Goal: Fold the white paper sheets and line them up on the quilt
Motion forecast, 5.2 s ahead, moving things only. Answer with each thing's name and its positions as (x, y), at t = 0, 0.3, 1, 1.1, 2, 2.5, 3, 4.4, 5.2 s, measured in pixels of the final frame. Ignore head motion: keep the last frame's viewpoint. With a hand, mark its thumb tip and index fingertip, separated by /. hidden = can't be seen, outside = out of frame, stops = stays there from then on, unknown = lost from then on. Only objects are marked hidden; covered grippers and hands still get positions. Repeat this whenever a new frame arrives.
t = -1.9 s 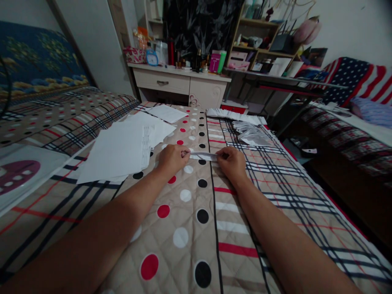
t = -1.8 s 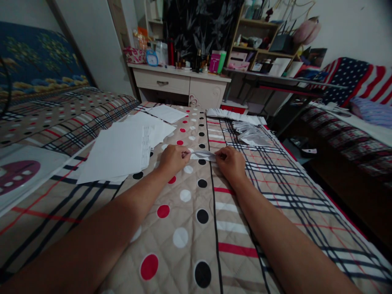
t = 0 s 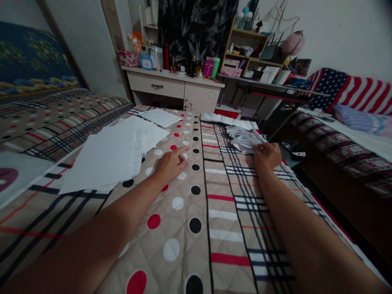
white paper sheet: (104, 157) (104, 157) (104, 157) (104, 157) (104, 157) (109, 156) (109, 156) (120, 142) (195, 164)
left hand: (188, 160)/(190, 149) (188, 161)/(190, 151) (188, 163)/(192, 159) (188, 163)/(192, 159) (128, 197)/(135, 190) (105, 189)/(110, 170) (106, 184)/(110, 171) (116, 144)/(113, 144) (169, 156)/(165, 156)
right hand: (259, 147)/(259, 146) (254, 150)/(257, 146) (241, 153)/(239, 147) (240, 154)/(239, 147) (217, 156)/(217, 153) (217, 156)/(217, 153) (218, 156)/(217, 153) (217, 156)/(217, 153) (218, 159)/(221, 143)

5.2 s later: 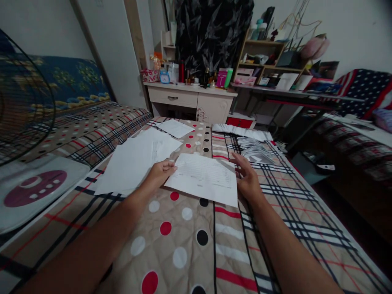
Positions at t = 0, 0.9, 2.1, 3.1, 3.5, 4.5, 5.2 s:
white paper sheet: (204, 177) (198, 172) (198, 183) (194, 173) (197, 174) (198, 179) (200, 180)
left hand: (181, 168)/(177, 166) (185, 178)/(186, 159) (185, 189)/(180, 189) (179, 175)/(177, 183) (181, 176)/(180, 182) (178, 175)/(177, 181) (180, 177)/(177, 183)
right hand: (227, 173)/(230, 157) (218, 186)/(210, 185) (214, 188)/(219, 188) (215, 174)/(216, 180) (219, 172)/(216, 174) (220, 172)/(222, 179) (222, 170)/(223, 176)

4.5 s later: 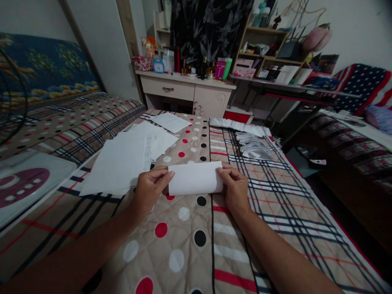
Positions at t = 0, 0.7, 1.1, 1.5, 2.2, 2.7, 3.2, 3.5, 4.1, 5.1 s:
white paper sheet: (195, 179) (197, 180) (198, 181) (198, 181) (198, 182) (196, 182) (196, 184) (194, 185) (194, 187) (195, 189)
left hand: (173, 174)/(173, 180) (176, 176)/(173, 182) (176, 177)/(172, 184) (177, 177)/(171, 185) (174, 174)/(174, 178) (172, 173)/(172, 180) (171, 174)/(167, 181) (173, 174)/(165, 172) (174, 178)/(178, 180) (186, 200)/(181, 181)
right hand: (219, 170)/(221, 177) (221, 169)/(222, 175) (220, 168)/(223, 170) (221, 168)/(224, 172) (220, 168)/(225, 173) (219, 169)/(224, 174) (217, 170)/(222, 176) (214, 170)/(222, 176) (210, 177)/(215, 179) (211, 176)/(215, 175)

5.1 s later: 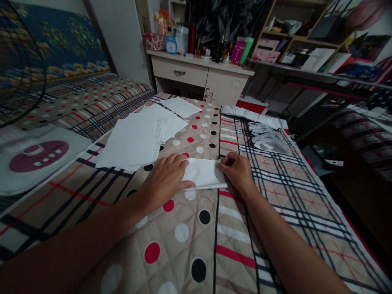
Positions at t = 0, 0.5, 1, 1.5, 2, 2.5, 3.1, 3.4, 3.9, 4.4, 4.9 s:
left hand: (193, 182)/(189, 164) (181, 174)/(188, 164) (188, 185)/(188, 165) (191, 216)/(206, 195) (178, 202)/(181, 199) (196, 191)/(198, 187) (193, 190)/(195, 187) (199, 190)/(197, 185) (183, 188)/(185, 185) (176, 187)/(179, 182) (190, 185)/(198, 187)
right hand: (219, 163)/(223, 163) (148, 243)/(177, 179) (198, 231)/(211, 186) (202, 228)/(214, 187) (201, 227)/(215, 186) (208, 216)/(214, 190) (205, 188)/(204, 189) (213, 189)/(213, 190) (216, 189)/(216, 190) (220, 191)/(220, 191) (224, 194)/(215, 181)

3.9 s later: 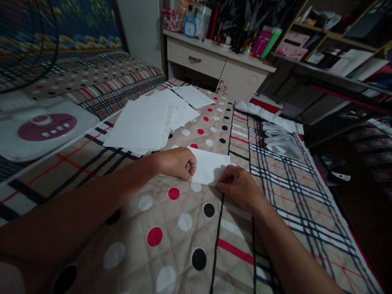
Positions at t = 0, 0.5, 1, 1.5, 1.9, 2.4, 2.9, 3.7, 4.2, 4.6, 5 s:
white paper sheet: (207, 167) (206, 167) (210, 164) (222, 164) (208, 169) (214, 163) (213, 161) (218, 159) stops
left hand: (188, 178)/(191, 177) (182, 177)/(186, 173) (197, 177)/(205, 181) (193, 145)/(203, 155) (188, 160)/(199, 169) (202, 163)/(196, 167) (201, 162)/(196, 163) (205, 153)/(201, 157) (206, 155)/(201, 158) (205, 154)/(201, 155) (204, 151)/(202, 154)
right hand: (222, 185)/(222, 186) (226, 187)/(226, 187) (230, 191)/(223, 177) (237, 169)/(230, 164) (220, 187)/(212, 185) (224, 168)/(226, 174) (222, 166)/(230, 172) (232, 161)/(238, 170) (236, 160)/(240, 170) stops

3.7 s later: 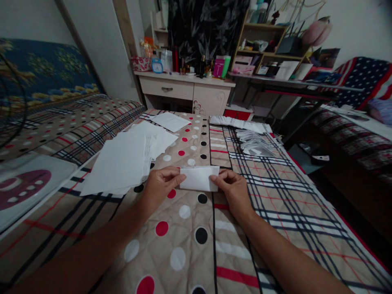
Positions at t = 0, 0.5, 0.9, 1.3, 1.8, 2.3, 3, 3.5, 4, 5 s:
white paper sheet: (199, 178) (200, 180) (200, 180) (199, 181) (199, 181) (200, 181) (200, 182) (199, 185) stops
left hand: (185, 176)/(183, 180) (187, 177)/(184, 181) (186, 177)/(183, 178) (183, 174)/(183, 178) (183, 174)/(182, 179) (184, 175)/(182, 180) (185, 176)/(182, 181) (184, 178)/(178, 179) (184, 180)/(190, 177) (186, 199)/(195, 183)
right hand: (211, 177)/(219, 184) (214, 175)/(221, 184) (214, 175)/(222, 183) (214, 174)/(221, 183) (214, 175)/(221, 183) (215, 174)/(220, 183) (215, 174)/(221, 183) (212, 176)/(219, 185) (210, 180)/(214, 184) (209, 179)/(211, 178)

